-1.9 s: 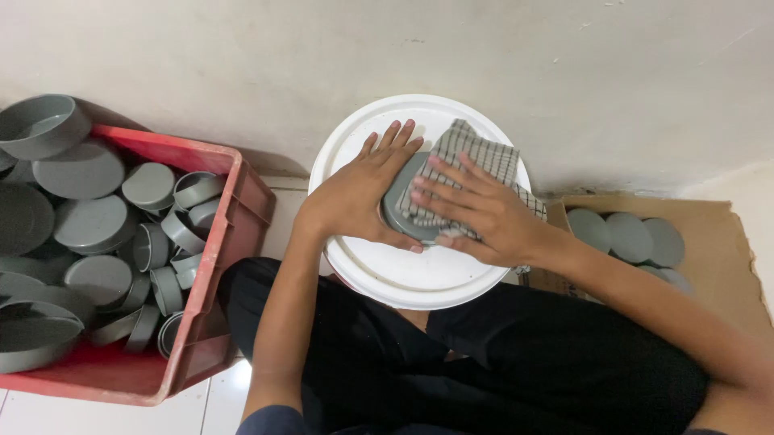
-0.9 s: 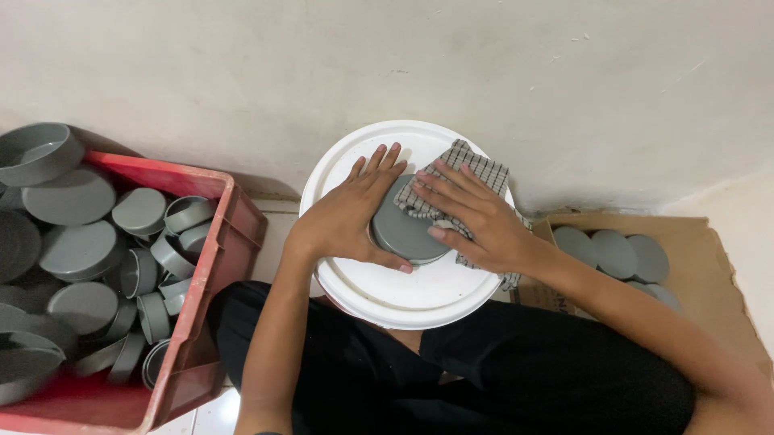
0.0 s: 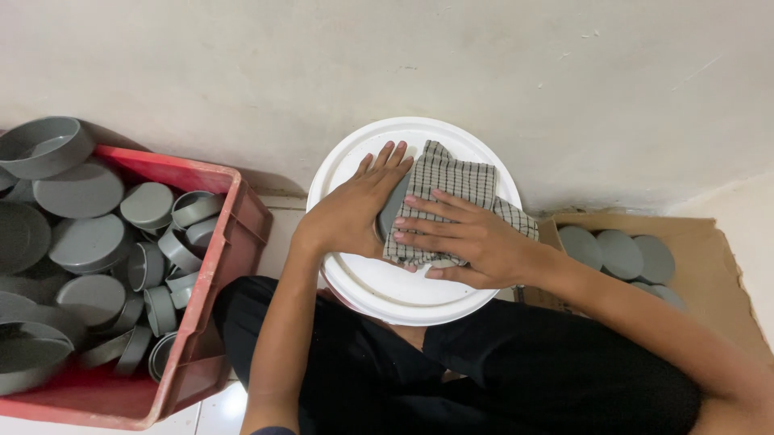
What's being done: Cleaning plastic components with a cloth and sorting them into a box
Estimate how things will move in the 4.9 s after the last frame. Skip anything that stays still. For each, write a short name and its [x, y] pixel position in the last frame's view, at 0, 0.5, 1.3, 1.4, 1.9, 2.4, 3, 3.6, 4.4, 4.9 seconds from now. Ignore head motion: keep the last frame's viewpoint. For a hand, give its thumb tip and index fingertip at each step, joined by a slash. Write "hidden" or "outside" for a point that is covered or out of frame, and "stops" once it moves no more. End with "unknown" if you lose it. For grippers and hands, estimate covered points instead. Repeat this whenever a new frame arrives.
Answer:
checkered cloth: [447, 203] [447, 203] [461, 192] [459, 192] [465, 190] [458, 198] [462, 194] [471, 199] [458, 213] [466, 196]
left hand: [405, 269]/[413, 161] [407, 276]/[409, 167] [416, 285]/[409, 169] [415, 281]/[407, 164] [416, 281]/[410, 165] [418, 282]/[411, 165] [419, 280]/[412, 167] [421, 281]/[411, 170] [416, 273]/[410, 165] [420, 280]/[410, 166]
right hand: [427, 276]/[396, 240] [417, 275]/[388, 235] [428, 232]/[411, 182] [420, 250]/[403, 191] [440, 238]/[422, 184] [425, 248]/[407, 194] [427, 239]/[415, 182] [452, 242]/[432, 188] [437, 303]/[408, 251] [440, 271]/[426, 202]

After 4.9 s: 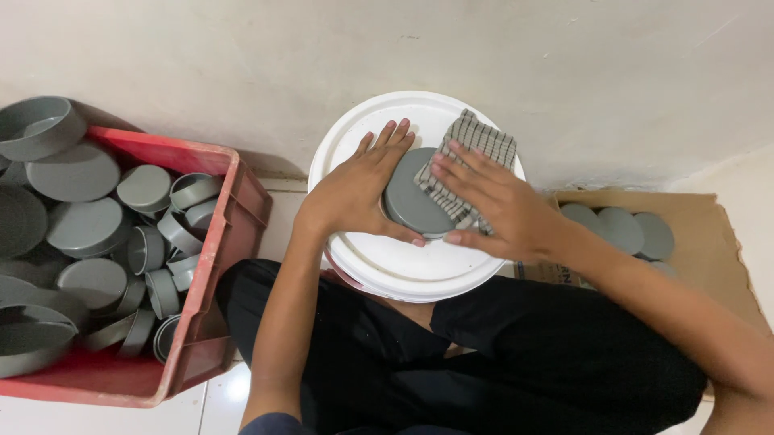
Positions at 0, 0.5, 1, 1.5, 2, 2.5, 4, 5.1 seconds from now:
checkered cloth: [472, 167] [468, 162] [458, 178] [456, 184] [470, 166] [480, 161] [497, 187] [497, 187]
gray round plastic cap: [426, 192] [424, 191] [425, 190] [424, 191] [426, 192] [428, 192] [680, 176] [639, 296]
left hand: [425, 253]/[413, 138] [425, 250]/[415, 136] [422, 248]/[420, 128] [398, 228]/[414, 130] [425, 253]/[418, 130] [427, 248]/[411, 137] [608, 239]/[652, 91] [607, 316]/[633, 257]
right hand: [445, 243]/[431, 174] [451, 221]/[429, 169] [441, 251]/[410, 200] [429, 274]/[397, 225] [446, 246]/[421, 185] [470, 180]/[444, 153] [657, 248]/[764, 133] [625, 333]/[670, 293]

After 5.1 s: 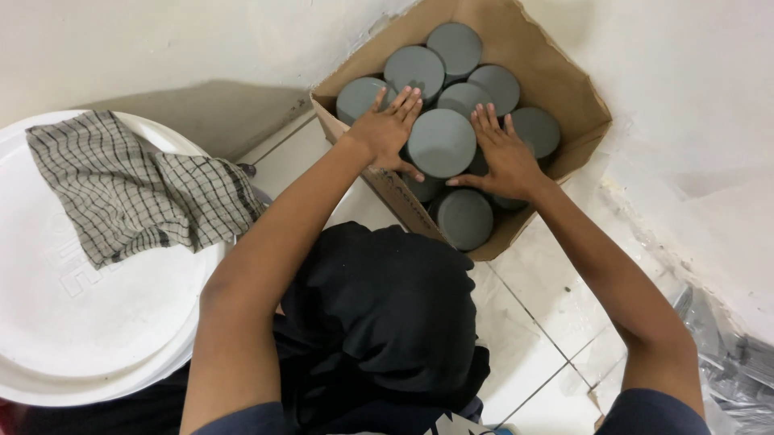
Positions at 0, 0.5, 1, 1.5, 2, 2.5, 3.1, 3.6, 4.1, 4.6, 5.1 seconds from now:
gray round plastic cap: [441, 143] [429, 162] [428, 167] hidden hidden hidden hidden hidden hidden hidden hidden
left hand: [426, 186]/[420, 102] [420, 200]/[415, 123] [406, 187]/[406, 91] [21, 401]/outside outside outside outside outside outside outside outside
right hand: [451, 187]/[470, 115] [438, 203]/[458, 137] [444, 199]/[463, 115] [100, 320]/outside outside outside outside outside outside outside outside

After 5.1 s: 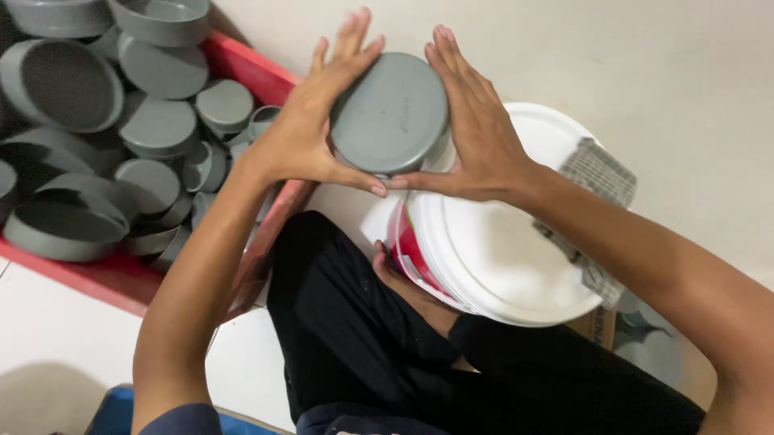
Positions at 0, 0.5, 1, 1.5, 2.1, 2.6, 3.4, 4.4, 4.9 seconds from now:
checkered cloth: [595, 199] [595, 199] [623, 199] [580, 202] [575, 205] [569, 212] [579, 200] [584, 204] [586, 212]
gray round plastic cap: [389, 115] [541, 209] [555, 220] [545, 217] [545, 221] [538, 220] [547, 213] stops
left hand: [386, 195]/[381, 40] [530, 269]/[569, 165] [544, 282]/[591, 172] [538, 278]/[567, 156] [545, 278]/[556, 168] [522, 253]/[550, 159] [552, 278]/[556, 158] [550, 272]/[571, 156] [539, 266]/[573, 166]
right hand: [394, 187]/[430, 45] [580, 259]/[589, 191] [677, 198]/[683, 169] [574, 251]/[569, 206] [556, 250]/[551, 212] [554, 279]/[529, 247] [581, 247]/[564, 201] [588, 260]/[571, 223] [583, 277]/[568, 239]

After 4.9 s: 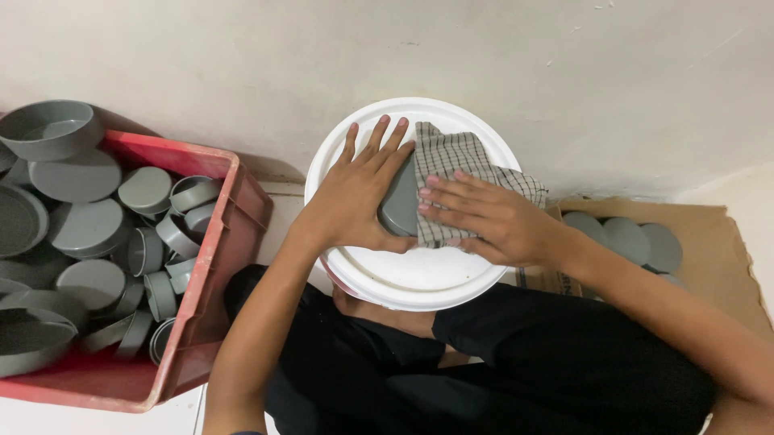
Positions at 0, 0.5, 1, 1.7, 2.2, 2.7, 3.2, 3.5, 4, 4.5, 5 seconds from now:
checkered cloth: [466, 181] [463, 190] [464, 185] [466, 183] [468, 175] [462, 186] [463, 194] [484, 155] [484, 161] stops
left hand: [414, 248]/[414, 145] [420, 250]/[407, 144] [425, 253]/[409, 143] [428, 257]/[408, 145] [430, 258]/[409, 141] [427, 258]/[409, 141] [425, 256]/[410, 139] [427, 262]/[409, 143] [426, 265]/[410, 142] [400, 254]/[403, 136] [387, 200]/[411, 176]
right hand: [449, 245]/[420, 214] [443, 256]/[417, 222] [446, 244]/[420, 214] [459, 235]/[434, 207] [459, 220]/[435, 190] [456, 240]/[427, 212] [454, 251]/[425, 221] [476, 190]/[469, 154] [447, 256]/[455, 151] [443, 248]/[442, 150] [491, 201]/[459, 171]

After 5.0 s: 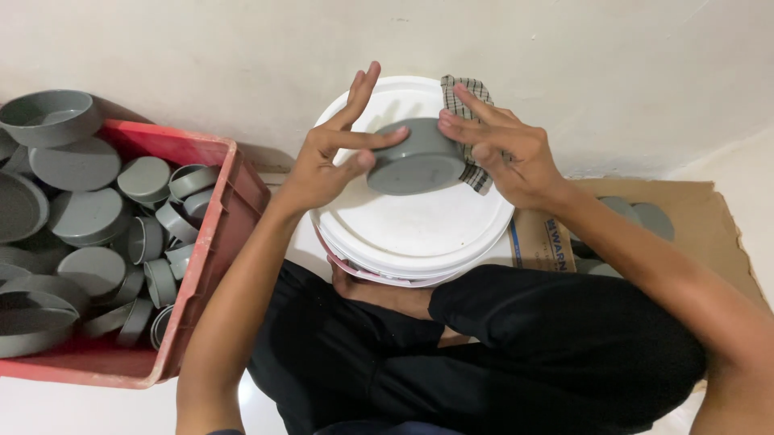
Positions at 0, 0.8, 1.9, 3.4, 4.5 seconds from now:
checkered cloth: [469, 124] [469, 124] [445, 163] [438, 163] [441, 175]
gray round plastic cap: [416, 157] [404, 162] [412, 185] stops
left hand: [379, 152]/[402, 130] [398, 188]/[362, 150] [413, 243]/[410, 127] [418, 237]/[405, 113] [421, 237]/[407, 122]
right hand: [478, 151]/[447, 126] [431, 169]/[437, 157] [394, 260]/[399, 221] [399, 272]/[412, 228] [414, 278]/[450, 217]

